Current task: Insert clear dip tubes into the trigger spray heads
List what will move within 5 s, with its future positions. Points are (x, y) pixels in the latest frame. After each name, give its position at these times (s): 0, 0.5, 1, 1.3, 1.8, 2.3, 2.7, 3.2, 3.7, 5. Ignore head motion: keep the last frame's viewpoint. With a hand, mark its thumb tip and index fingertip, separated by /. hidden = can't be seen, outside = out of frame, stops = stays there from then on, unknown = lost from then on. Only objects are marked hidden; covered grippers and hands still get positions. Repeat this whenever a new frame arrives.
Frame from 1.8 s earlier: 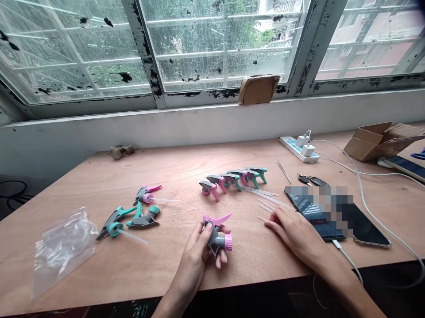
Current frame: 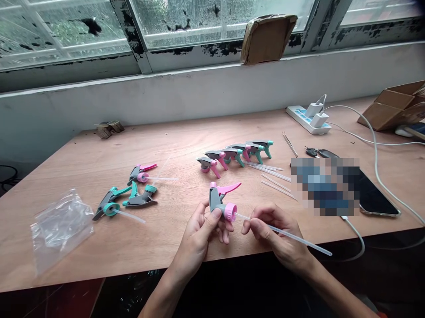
pink and grey spray head: (218, 203) (220, 203) (220, 204) (222, 207) (224, 218) (222, 215) (225, 215) (227, 216) stops
clear plastic dip tube: (284, 233) (282, 221) (283, 220) (284, 217) (276, 203) (275, 205) (276, 203) (278, 202) (276, 205) (277, 201)
left hand: (222, 209)/(223, 207) (223, 211)/(228, 218) (223, 212)/(228, 214) (226, 216)/(231, 213) (238, 226)/(238, 219) (235, 224)/(237, 222) (234, 224)/(237, 222) (238, 224)/(238, 227) (240, 226)/(240, 233) (239, 222)/(237, 214)
right hand: (252, 222)/(252, 221) (249, 221)/(250, 221) (251, 220)/(250, 220) (252, 219)/(251, 219) (262, 208)/(259, 208) (262, 207)/(260, 212) (262, 205)/(259, 209) (258, 208)/(258, 212) (254, 210)/(254, 222) (257, 203)/(258, 213)

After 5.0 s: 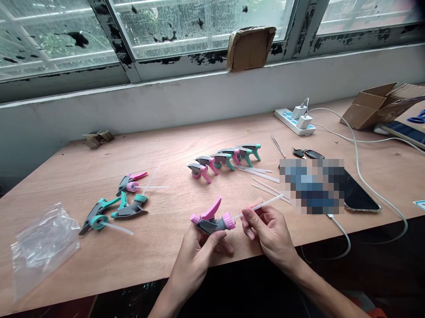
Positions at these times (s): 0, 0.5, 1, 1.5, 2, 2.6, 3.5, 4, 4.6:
pink and grey spray head: (210, 224) (186, 215) (150, 207) (160, 210) stops
pink and grey spray head: (197, 170) (197, 170) (197, 170) (195, 171) (195, 179) (194, 224) (196, 218) (192, 216) (204, 215)
clear plastic dip tube: (259, 207) (227, 182) (148, 179) (144, 180) stops
clear plastic dip tube: (270, 193) (270, 193) (270, 193) (270, 193) (270, 193) (270, 191) (265, 187) (246, 249) (258, 208)
left hand: (227, 229)/(226, 220) (201, 217)/(203, 215) (151, 208)/(166, 198) (198, 185)/(201, 170) (197, 180)/(203, 178) (192, 210)/(204, 217) (207, 223)/(200, 203) (197, 216)/(198, 207) (206, 214)/(215, 212)
right hand: (244, 209)/(245, 219) (243, 204)/(240, 209) (236, 210)/(238, 223) (234, 213)/(237, 227) (233, 216)/(236, 230) (265, 201)/(263, 190) (273, 196)/(273, 199) (236, 224)/(230, 217) (251, 209)/(242, 214)

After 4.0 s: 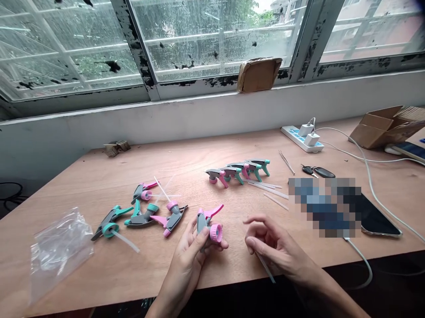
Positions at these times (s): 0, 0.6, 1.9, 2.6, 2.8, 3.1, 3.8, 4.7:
pink and grey spray head: (205, 226) (217, 226) (220, 231) (223, 238) (224, 238) (224, 238) (222, 238) (224, 243)
clear plastic dip tube: (264, 263) (274, 222) (276, 233) (277, 227) (278, 229) (279, 229) (273, 223) (273, 223)
left hand: (211, 226)/(211, 218) (220, 225)/(228, 223) (230, 235)/(235, 227) (238, 247)/(240, 243) (240, 247)/(243, 245) (242, 246)/(250, 248) (236, 244)/(237, 240) (237, 247)/(236, 242)
right hand: (250, 238)/(243, 230) (266, 222)/(255, 227) (254, 237)/(254, 239) (256, 234)/(256, 237) (254, 235)/(254, 239) (252, 236)/(253, 242) (257, 226)/(255, 237) (256, 224)/(258, 234)

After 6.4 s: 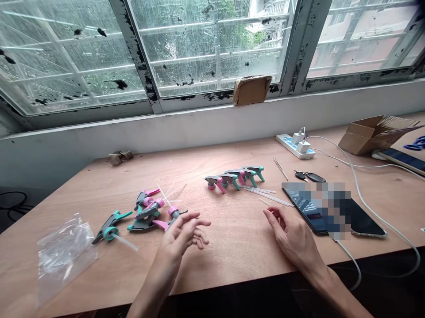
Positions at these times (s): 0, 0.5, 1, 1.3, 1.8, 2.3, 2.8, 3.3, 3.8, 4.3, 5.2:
pink and grey spray head: (214, 182) (214, 181) (217, 219) (214, 219) (204, 221) (212, 225) (218, 232) (218, 232) (219, 232) stops
clear plastic dip tube: (268, 204) (268, 205) (268, 211) (296, 258) (260, 246) (280, 218) (267, 230) (266, 230) (266, 227) stops
left hand: (194, 218)/(199, 212) (214, 185)/(214, 175) (210, 214)/(214, 219) (209, 221)/(216, 219) (200, 223)/(210, 219) (214, 228)/(224, 234) (225, 236)/(232, 236) (225, 237)/(232, 239) (225, 237)/(233, 240) (228, 237)/(234, 238) (233, 238)/(236, 233)
right hand: (266, 212)/(266, 215) (273, 213)/(274, 205) (276, 216)/(277, 221) (282, 237)/(291, 245) (250, 224)/(249, 218) (264, 221)/(251, 212) (252, 233)/(247, 232) (251, 232)/(246, 234) (250, 231)/(246, 237) (251, 231)/(250, 227) (250, 227)/(251, 238)

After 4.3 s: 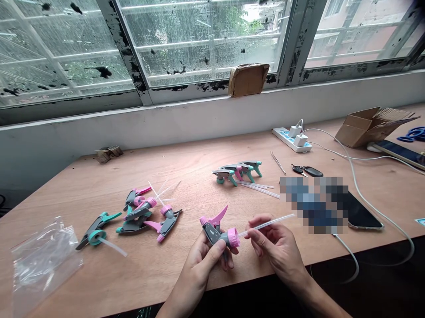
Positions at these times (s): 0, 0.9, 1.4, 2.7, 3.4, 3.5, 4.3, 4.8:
pink and grey spray head: (216, 234) (218, 236) (220, 239) (224, 247) (228, 246) (221, 243) (118, 225) (118, 225)
clear plastic dip tube: (267, 224) (265, 225) (265, 224) (267, 226) (268, 228) (262, 222) (110, 234) (110, 234)
left hand: (225, 239)/(231, 238) (230, 240)/(233, 233) (233, 245)/(236, 240) (233, 254)/(232, 256) (238, 255)/(237, 254) (230, 248)/(230, 243) (175, 208)/(179, 202) (226, 182)/(229, 170)
right hand: (249, 230)/(248, 226) (248, 227)/(249, 238) (247, 229)/(248, 244) (249, 224)/(262, 256) (247, 227)/(259, 261) (250, 228)/(257, 261) (246, 223)/(248, 241) (262, 208)/(264, 192)

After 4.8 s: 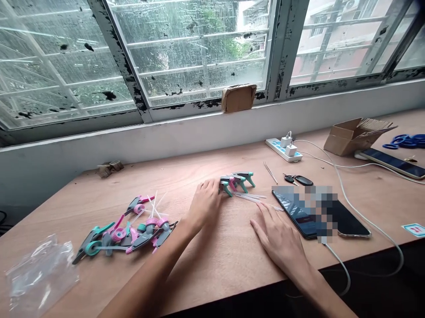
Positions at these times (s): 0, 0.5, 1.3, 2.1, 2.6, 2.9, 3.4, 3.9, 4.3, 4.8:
teal and grey spray head: (221, 187) (207, 227) (197, 243) (187, 239) (196, 243) (195, 243) (194, 242) (196, 246) (197, 252) (200, 252)
clear plastic dip tube: (258, 201) (257, 202) (246, 211) (241, 231) (240, 241) (241, 241) (242, 240) (246, 239) stops
left hand: (221, 194)/(224, 182) (206, 222)/(211, 226) (198, 239)/(204, 238) (191, 236)/(195, 235) (199, 238)/(207, 245) (198, 238)/(208, 240) (198, 240)/(206, 240) (203, 245)/(207, 243) (210, 252)/(213, 245) (212, 253)/(215, 246)
right hand: (255, 219)/(257, 203) (255, 219)/(256, 206) (258, 218)/(258, 211) (246, 238)/(235, 229) (253, 228)/(240, 238) (246, 235)/(236, 240) (242, 237)/(236, 239) (239, 239)/(237, 241) (235, 238)/(233, 241) (236, 240)/(234, 246)

